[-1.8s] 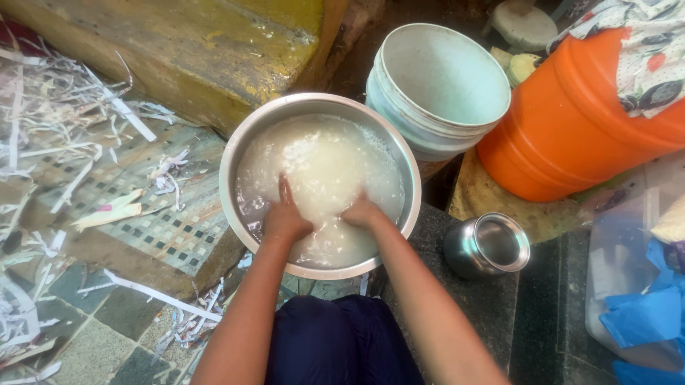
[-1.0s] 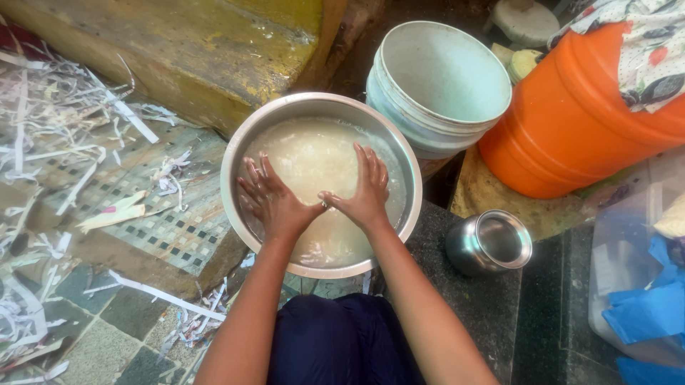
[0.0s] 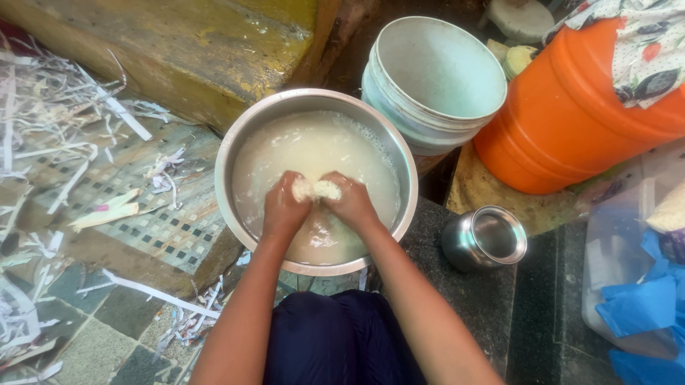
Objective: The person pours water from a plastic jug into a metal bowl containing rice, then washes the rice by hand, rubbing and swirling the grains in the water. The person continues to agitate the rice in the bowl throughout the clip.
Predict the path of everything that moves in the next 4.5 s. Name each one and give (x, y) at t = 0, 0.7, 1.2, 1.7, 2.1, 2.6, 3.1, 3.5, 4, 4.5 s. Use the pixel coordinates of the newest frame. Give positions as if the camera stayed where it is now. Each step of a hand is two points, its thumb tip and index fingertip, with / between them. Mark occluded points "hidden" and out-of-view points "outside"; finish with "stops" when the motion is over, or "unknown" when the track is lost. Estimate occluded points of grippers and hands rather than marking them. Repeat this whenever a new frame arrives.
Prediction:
left hand: (306, 197)/(298, 180) (306, 225)/(285, 183) (306, 200)/(298, 178) (318, 218)/(273, 159) (297, 222)/(286, 189) (301, 185)/(264, 153) (299, 228)/(282, 199) (304, 221)/(296, 192) (318, 198)/(273, 155) (309, 230)/(285, 189)
right hand: (325, 202)/(326, 173) (332, 225)/(334, 174) (318, 209)/(320, 186) (319, 224)/(335, 155) (335, 222)/(335, 197) (334, 188)/(336, 162) (328, 219)/(350, 199) (336, 221)/(338, 214) (331, 189)/(342, 158) (339, 218)/(342, 212)

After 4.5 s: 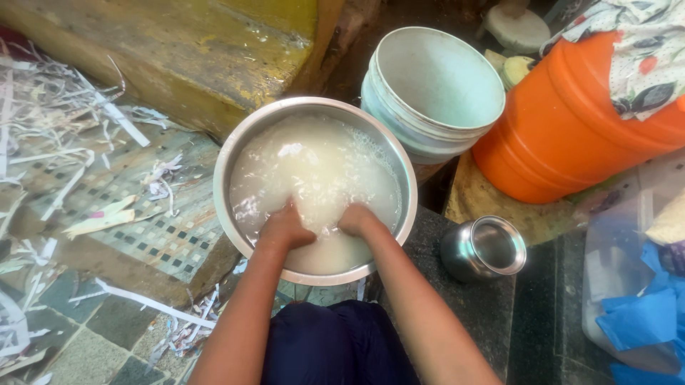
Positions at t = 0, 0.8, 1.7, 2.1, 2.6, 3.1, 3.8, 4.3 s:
left hand: (309, 237)/(285, 195) (305, 223)/(265, 185) (298, 233)/(284, 214) (300, 227)/(294, 213) (304, 242)/(276, 198) (313, 264)/(297, 221) (319, 260)/(300, 216) (311, 257)/(295, 203)
right hand: (339, 223)/(342, 217) (319, 208)/(353, 171) (331, 223)/(345, 188) (333, 214)/(324, 190) (321, 234)/(345, 201) (331, 229)/(330, 202) (309, 152)/(323, 158) (304, 229)/(290, 204)

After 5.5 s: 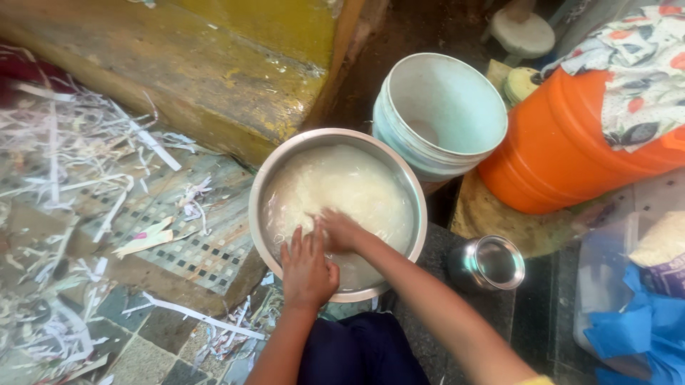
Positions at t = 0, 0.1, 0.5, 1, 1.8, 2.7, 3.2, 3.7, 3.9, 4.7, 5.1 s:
left hand: (329, 264)/(317, 218) (329, 265)/(317, 219) (331, 264)/(317, 220) (339, 268)/(314, 215) (348, 262)/(316, 219) (337, 262)/(316, 221) (333, 262)/(313, 224) (328, 263)/(313, 226) (329, 265)/(311, 228) (325, 262)/(314, 235) (324, 263)/(312, 237)
right hand: (319, 247)/(308, 212) (351, 263)/(331, 229) (372, 197)/(371, 182) (315, 233)/(307, 208) (345, 199)/(362, 176) (358, 223)/(365, 213) (345, 203)/(333, 187) (350, 191)/(369, 185) (344, 212)/(362, 203) (359, 196)/(361, 176) (348, 219)/(364, 213)

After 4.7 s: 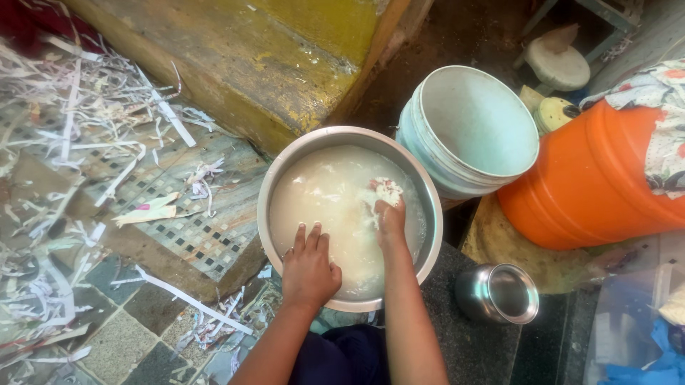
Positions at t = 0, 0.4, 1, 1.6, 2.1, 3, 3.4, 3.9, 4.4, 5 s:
wet white rice: (355, 211) (348, 215) (350, 208) (346, 213) (343, 212) (345, 214) (348, 208) (344, 215) (345, 208) (343, 216)
left hand: (329, 266)/(322, 236) (328, 266)/(319, 237) (327, 266)/(319, 240) (329, 267)/(321, 239) (328, 269)/(319, 243) (329, 271)/(319, 246) stops
right hand: (374, 201)/(378, 181) (357, 224)/(374, 220) (354, 207)/(362, 184) (353, 229)/(360, 229) (347, 216)/(344, 194) (346, 230)/(351, 220) (359, 205)/(372, 187) (345, 231)/(360, 230) (352, 205)/(365, 189) (344, 230)/(355, 227)

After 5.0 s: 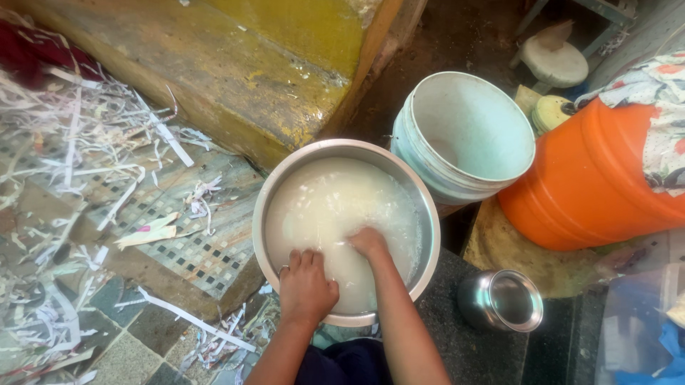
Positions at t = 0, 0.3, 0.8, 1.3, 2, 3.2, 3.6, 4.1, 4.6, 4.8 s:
right hand: (344, 237)/(356, 233) (338, 237)/(346, 227) (361, 206)/(384, 195) (345, 235)/(352, 238) (367, 204)/(378, 193) (358, 235)/(377, 207) (361, 271)/(369, 266) (344, 235)/(357, 207) (352, 248)/(359, 232) (356, 262)/(363, 258)

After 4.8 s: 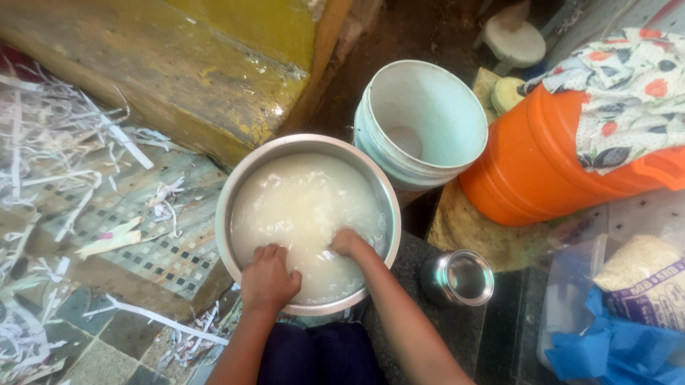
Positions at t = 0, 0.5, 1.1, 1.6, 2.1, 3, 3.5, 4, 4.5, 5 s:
wet white rice: (307, 217) (311, 216) (309, 217) (312, 221) (312, 220) (316, 216) (325, 219) (319, 213) (314, 217) (315, 210)
left hand: (293, 270)/(283, 253) (294, 268)/(285, 251) (293, 267)/(285, 250) (293, 265)/(286, 250) (293, 265)/(284, 237) (290, 265)/(277, 216) (295, 261)/(277, 218) (309, 257)/(275, 218) (306, 255)/(273, 217) (304, 254)/(268, 218)
right hand: (328, 250)/(336, 246) (316, 214)/(317, 196) (312, 218)/(321, 189) (345, 260)/(340, 235) (320, 188)/(338, 169) (355, 273)/(340, 235) (314, 192)/(318, 187) (316, 274)/(295, 243) (337, 204)/(340, 194) (280, 246)/(265, 222)

